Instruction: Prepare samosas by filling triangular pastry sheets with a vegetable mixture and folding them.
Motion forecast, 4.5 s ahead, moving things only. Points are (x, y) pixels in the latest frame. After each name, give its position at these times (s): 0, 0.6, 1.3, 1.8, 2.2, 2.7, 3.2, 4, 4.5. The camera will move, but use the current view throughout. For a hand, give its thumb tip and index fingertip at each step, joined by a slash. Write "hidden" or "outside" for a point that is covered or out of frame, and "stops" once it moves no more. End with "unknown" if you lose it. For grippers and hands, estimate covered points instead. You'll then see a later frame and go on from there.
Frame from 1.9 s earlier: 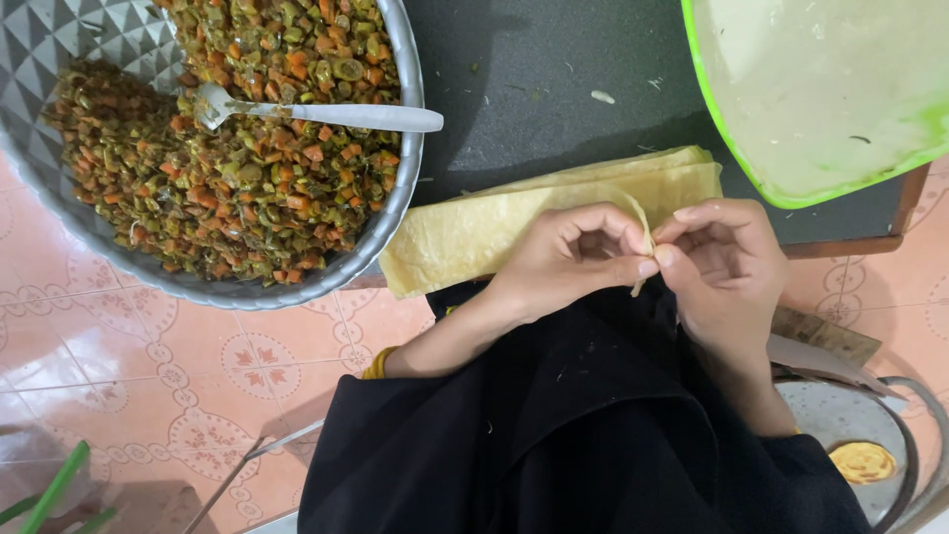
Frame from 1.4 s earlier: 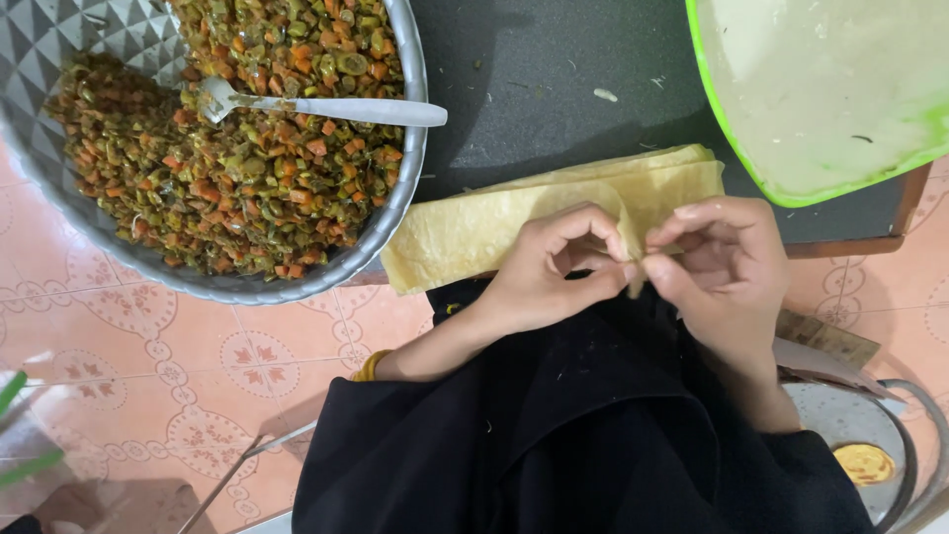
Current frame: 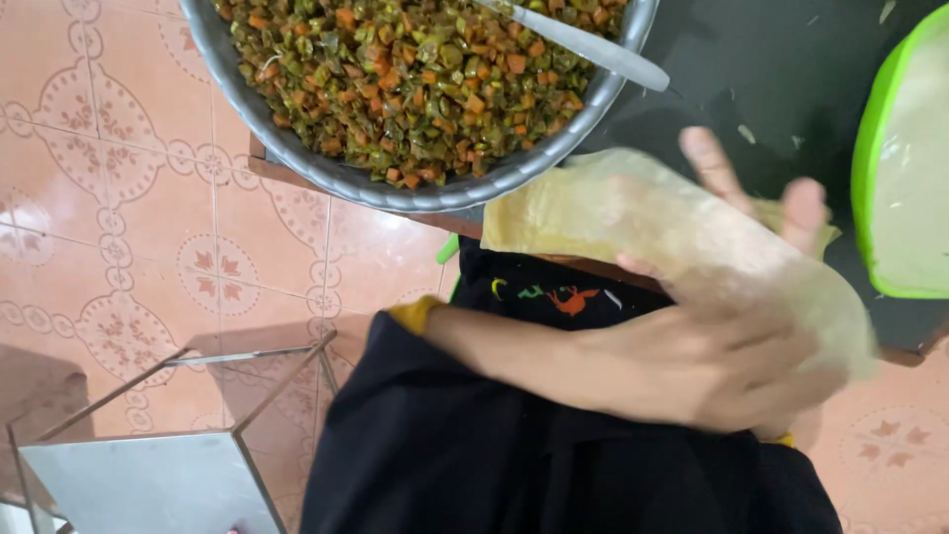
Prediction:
thin pastry sheet: (704, 245) (787, 250) (843, 195) outside outside outside (928, 332) (837, 302) (719, 346)
left hand: (780, 377)/(788, 352) (745, 183)/(775, 137) (841, 175)/(858, 94) (889, 337)/outside (821, 331)/(844, 289) (794, 316)/(825, 292) (777, 302)/(800, 267) (714, 325)/(875, 257) (602, 400)/(634, 377)
right hand: (860, 238)/(806, 149) (756, 284)/(890, 216) (813, 232)/outside (942, 273)/outside outside (934, 319)/outside (896, 326)/(918, 321) (796, 277)/outside (827, 270)/(906, 235)

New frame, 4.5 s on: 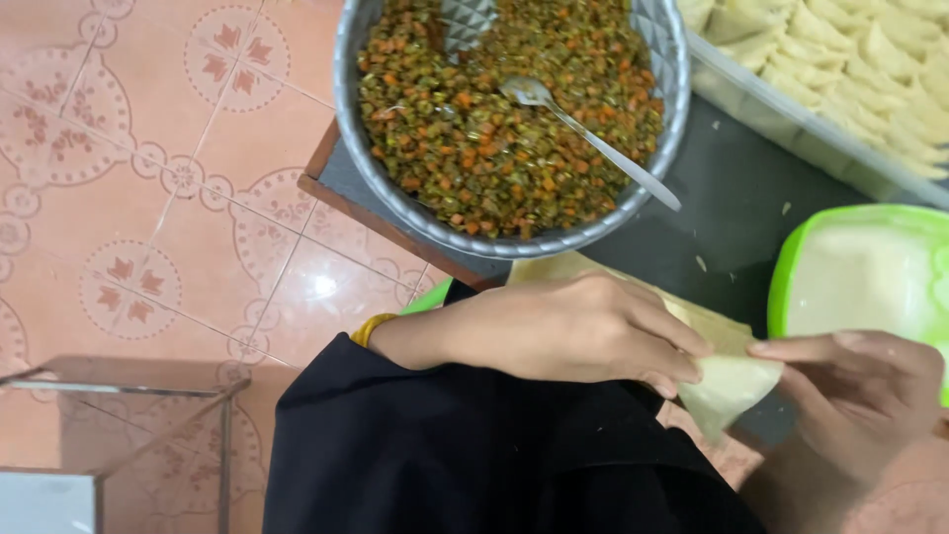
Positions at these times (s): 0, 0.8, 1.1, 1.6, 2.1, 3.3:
metal spoon: (593, 139) (583, 86) (486, 12) (593, 74) (643, 111) (633, 78)
thin pastry sheet: (724, 386) (417, 26) (370, 22) (378, 38) (403, 42) (499, 31)
left hand: (663, 395)/(701, 373) (467, 111)/(406, 16) (422, 68)/(363, 5) (438, 81)/(370, 3) (452, 84)/(398, 10) (535, 92)/outside
right hand: (778, 357)/(828, 340) (622, 107)/(597, 74) outside (605, 70)/(607, 61) (657, 110)/(661, 96) (670, 104)/(660, 102)

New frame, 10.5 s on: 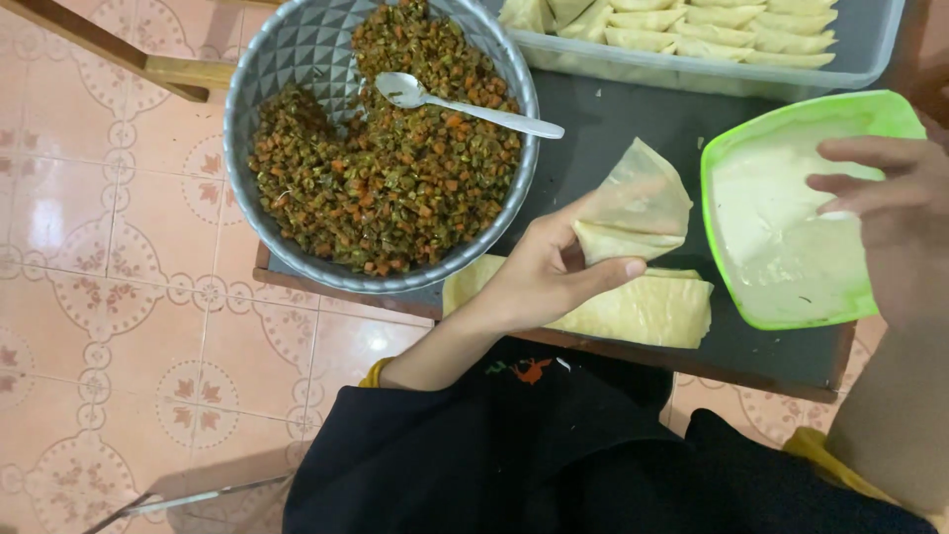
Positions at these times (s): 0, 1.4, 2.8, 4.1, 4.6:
thin pastry sheet: (635, 212) (627, 256) (639, 248) (645, 277) (634, 287)
left hand: (637, 269)/(645, 193) (617, 322)/(643, 240) (638, 296)/(641, 207) (647, 302)/(636, 225) (634, 311)/(654, 304)
right hand: (896, 196)/(820, 210) (897, 218)/(881, 189) (663, 296)/(729, 266) (666, 294)/(744, 246) (692, 294)/(703, 218)

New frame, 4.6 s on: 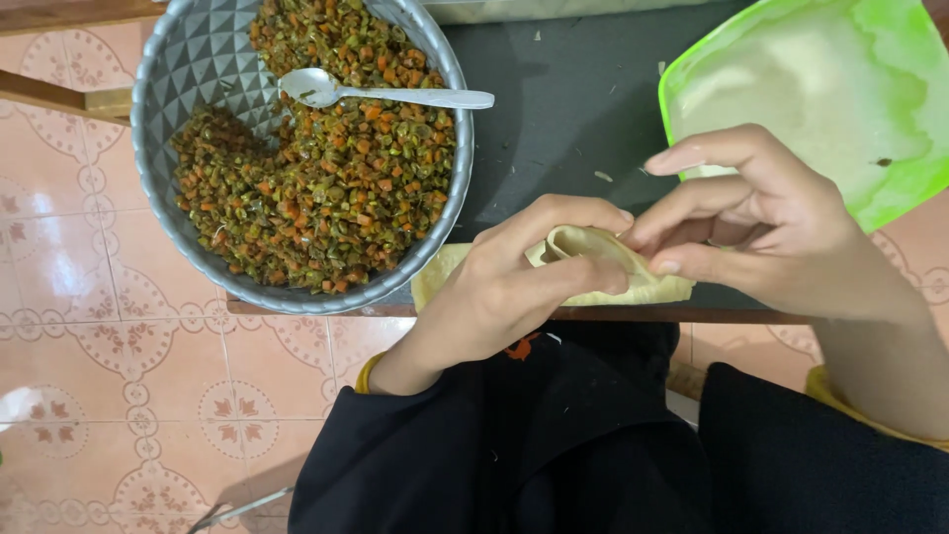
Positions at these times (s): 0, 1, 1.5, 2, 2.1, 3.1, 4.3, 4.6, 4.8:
thin pastry sheet: (601, 255) (602, 247) (588, 216) outside outside outside stops
thin pastry sheet: hidden hidden hidden hidden hidden (587, 273) (532, 268) (531, 261) (531, 259)
left hand: (599, 287)/(616, 278) (570, 241)/(571, 220) (526, 214)/(533, 188) (539, 239)/(545, 222) (541, 238)/(547, 222) (579, 276)/(575, 253) (633, 313)/(638, 283) (627, 296)/(633, 287) (629, 296)/(633, 289)
right hand: (670, 249)/(668, 159) (660, 240)/(700, 189) (662, 193)/(675, 156) outside outside (675, 264)/(630, 216) (665, 306)/(664, 271) (652, 290)/(663, 256) (634, 301)/(655, 253)

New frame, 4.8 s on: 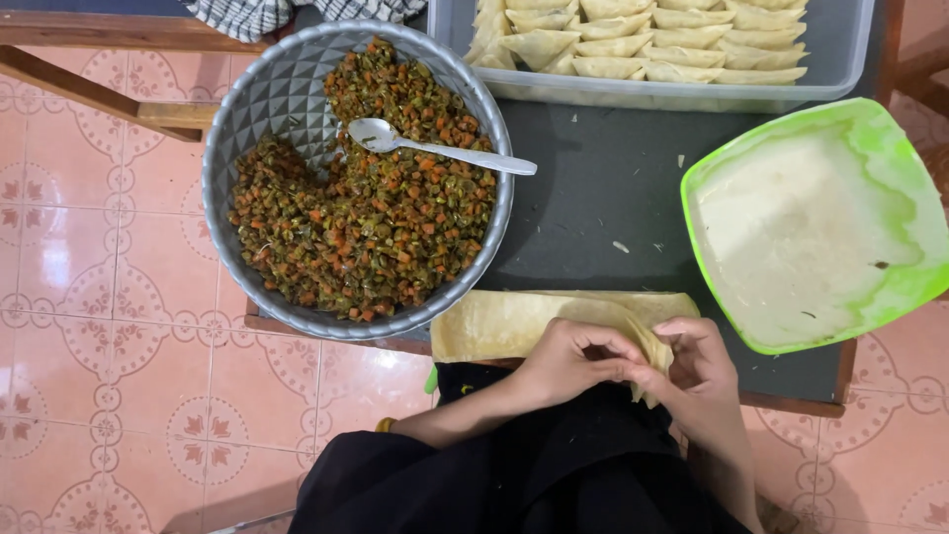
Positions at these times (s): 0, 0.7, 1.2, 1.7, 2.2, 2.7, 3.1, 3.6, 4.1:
thin pastry sheet: (546, 320) (544, 320) (554, 318) (590, 326) (420, 372) (542, 309) (535, 308) (507, 325) (521, 371)
left hand: (634, 366)/(638, 360) (621, 374)/(625, 357) (614, 373)/(622, 365) (595, 359)/(598, 355) (388, 393)/(408, 395) (511, 348)/(496, 326) (477, 368)/(468, 323) (471, 396)/(472, 380) (456, 452)/(462, 442)
right hand: (638, 371)/(661, 329) (643, 364)/(671, 328) (637, 381)/(660, 338) (651, 369)/(677, 333) (627, 335)/(607, 315) (565, 323)/(611, 279) (591, 295)/(650, 247) (599, 321)/(620, 281) (578, 349)/(656, 296)

